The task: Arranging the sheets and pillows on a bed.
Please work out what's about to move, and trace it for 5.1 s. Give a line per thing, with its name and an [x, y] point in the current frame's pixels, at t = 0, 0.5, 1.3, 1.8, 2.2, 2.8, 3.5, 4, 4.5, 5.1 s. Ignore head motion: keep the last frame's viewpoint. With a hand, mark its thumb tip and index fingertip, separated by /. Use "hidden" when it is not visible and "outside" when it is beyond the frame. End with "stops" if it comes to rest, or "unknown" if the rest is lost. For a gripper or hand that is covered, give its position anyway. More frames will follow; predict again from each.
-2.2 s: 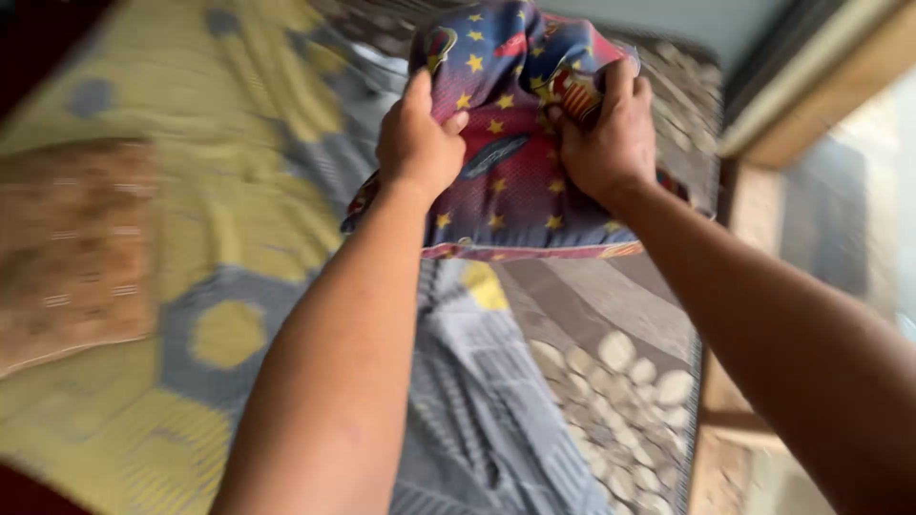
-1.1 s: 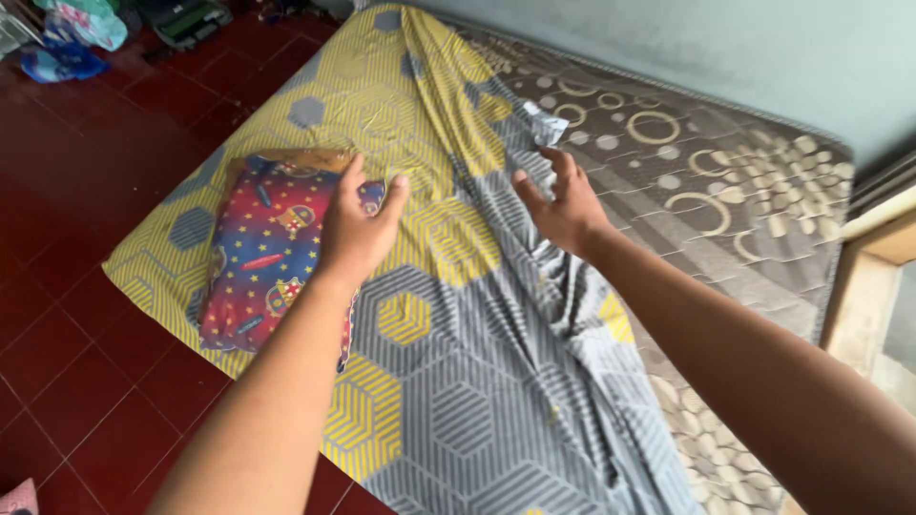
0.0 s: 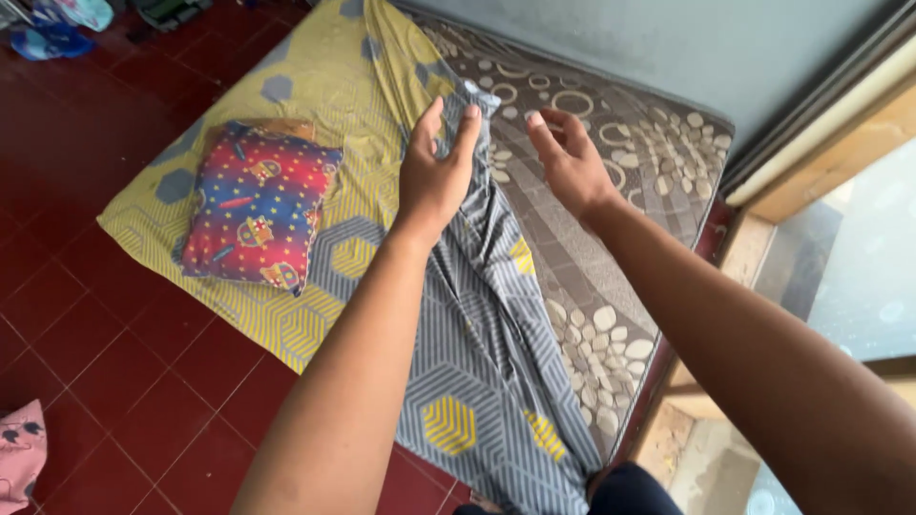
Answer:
left hand: [474, 115]/[437, 101] [483, 117]/[447, 105] [455, 49]/[407, 44] [419, 59]/[363, 66] [425, 54]/[369, 65] [484, 42]/[432, 51] outside/[477, 9] outside/[514, 3] outside/[510, 28] [528, 36]/[491, 64]
right hand: [533, 120]/[544, 111] [582, 122]/[587, 112] [534, 48]/[545, 40] [461, 47]/[456, 40] [464, 38]/[456, 33] [504, 38]/[494, 21] outside outside [545, 10]/[522, 4] [534, 30]/[516, 24]

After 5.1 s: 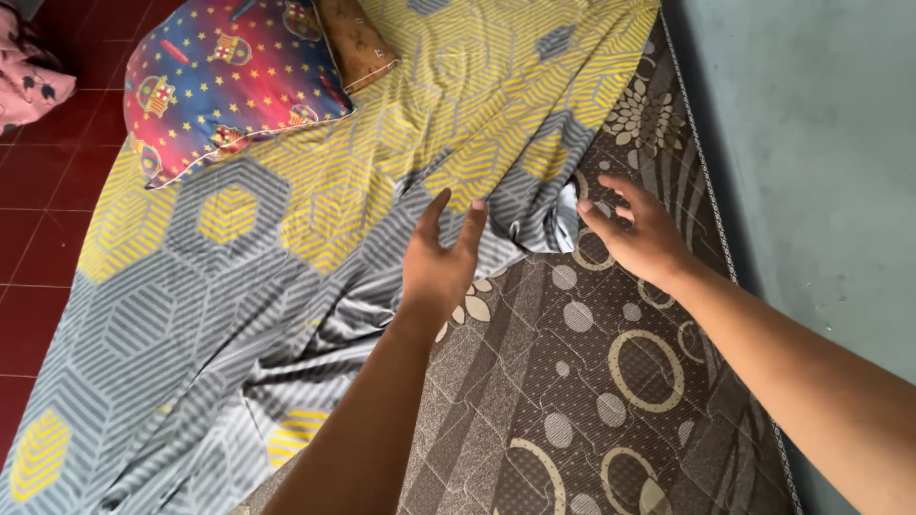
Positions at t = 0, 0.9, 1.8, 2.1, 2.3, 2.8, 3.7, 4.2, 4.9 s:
yellow and gray hexagon-patterned sheet: [329, 243] [329, 243] [329, 243] [279, 196] [287, 206] [331, 232] [340, 240] [343, 257] [349, 263]
left hand: [486, 204]/[443, 190] [492, 219]/[451, 202] [482, 224]/[453, 203] [461, 252]/[443, 216] [440, 264]/[433, 245] [450, 263]/[454, 257] [572, 240]/[570, 233] [517, 231]/[519, 219] [613, 277]/[609, 265]
right hand: [582, 207]/[605, 176] [540, 236]/[566, 194] [514, 226]/[527, 185] [536, 213]/[536, 196] [556, 222]/[552, 218] [684, 146]/[683, 148] [590, 222]/[565, 220] [596, 239]/[594, 241] [662, 211]/[660, 196]

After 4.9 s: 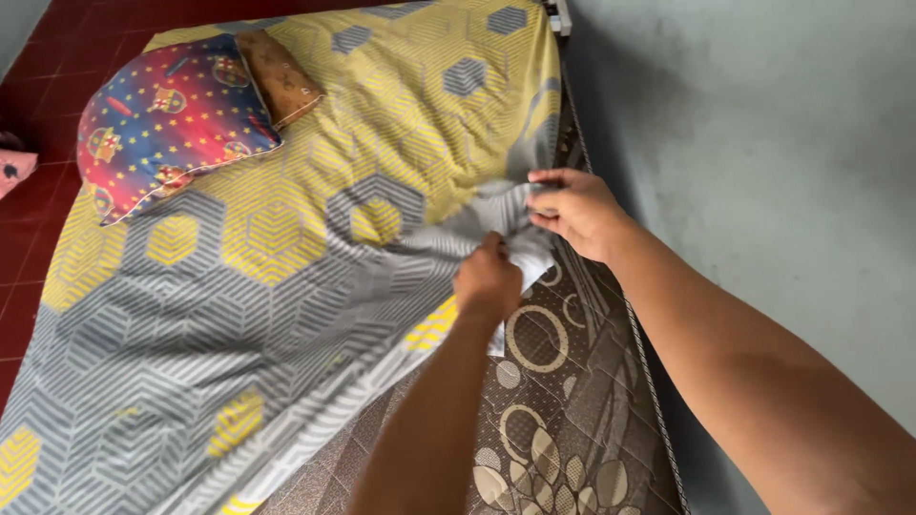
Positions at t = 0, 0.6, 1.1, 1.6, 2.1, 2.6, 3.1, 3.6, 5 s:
yellow and gray hexagon-patterned sheet: [272, 257] [283, 254] [280, 228] [266, 263] [297, 276] [282, 314] [271, 317] [244, 384] [268, 360]
left hand: [502, 253]/[502, 244] [475, 244]/[478, 248] [480, 251]/[466, 236] [498, 285]/[491, 279] [482, 236]/[474, 241] [505, 238]/[513, 247] [505, 276]/[482, 250] [540, 326]/[504, 280] [403, 305]/[406, 275]
right hand: [536, 192]/[536, 181] [509, 248]/[474, 267] [506, 262]/[492, 289] [520, 231]/[514, 215] [509, 253]/[515, 247] [549, 223]/[531, 237] [547, 251]/[545, 260] [538, 283]/[542, 281] [502, 275]/[474, 249]

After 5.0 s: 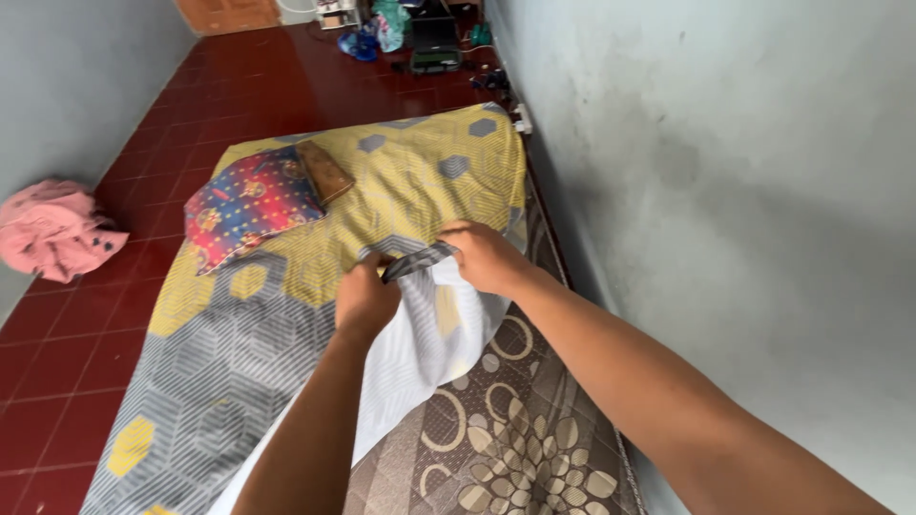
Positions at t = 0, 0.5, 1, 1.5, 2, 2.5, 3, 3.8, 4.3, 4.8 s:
yellow and gray hexagon-patterned sheet: [315, 283] [316, 274] [276, 281] [277, 261] [249, 249] [287, 273] [350, 286] [444, 321] [458, 327] [482, 323]
left hand: [389, 280]/[390, 261] [508, 355]/[504, 356] [534, 424]/[526, 420] [510, 348]/[511, 313] [501, 345]/[513, 304] [529, 361]/[545, 334] [571, 366]/[585, 341] [596, 432]/[609, 408] [615, 458]/[629, 439] [637, 462]/[644, 446]
right hand: [458, 252]/[439, 235] [525, 332]/[523, 322] [566, 403]/[586, 406] [578, 371]/[573, 357] [503, 335]/[529, 318] [532, 356]/[556, 343] [601, 350]/[610, 358] [629, 422]/[639, 435] [642, 460]/[649, 474] [660, 485]/[651, 486]

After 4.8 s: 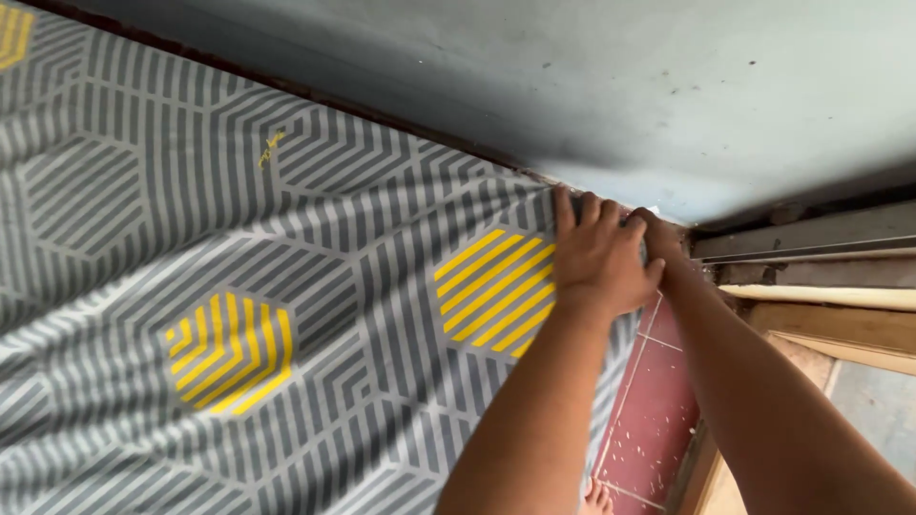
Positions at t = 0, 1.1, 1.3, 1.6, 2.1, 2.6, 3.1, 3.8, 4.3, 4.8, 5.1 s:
yellow and gray hexagon-patterned sheet: [186, 315] outside stops
left hand: [660, 266]/[635, 220] [534, 74]/[458, 47] unknown
right hand: [637, 215]/[626, 224] [595, 57]/[598, 67] unknown

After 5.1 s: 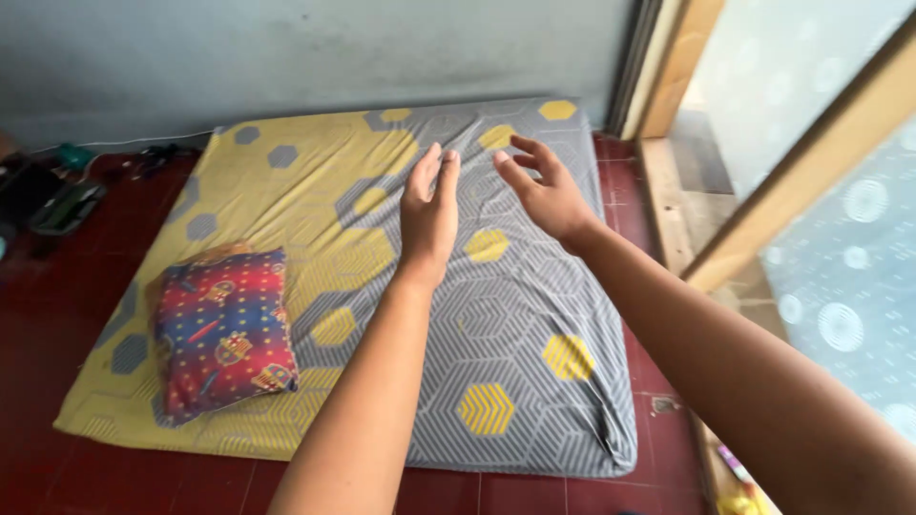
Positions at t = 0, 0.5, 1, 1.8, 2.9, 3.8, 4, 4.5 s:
yellow and gray hexagon-patterned sheet: [375, 265] [375, 265] [375, 265] [375, 265] [468, 383] [461, 380] [380, 260] [380, 260]
left hand: [450, 156]/[435, 144] [554, 221]/[536, 198] [587, 340]/[572, 315] [593, 443]/[583, 417] [598, 479]/[600, 482] [579, 485]/[578, 501] [593, 487]/[594, 502] [556, 385]/[546, 372]
right hand: [499, 159]/[513, 138] [615, 212]/[633, 186] [623, 338]/[637, 309] [609, 427]/[625, 402] [625, 451]/[627, 456] [632, 476]/[637, 475] [633, 460]/[633, 466] [603, 388]/[625, 371]

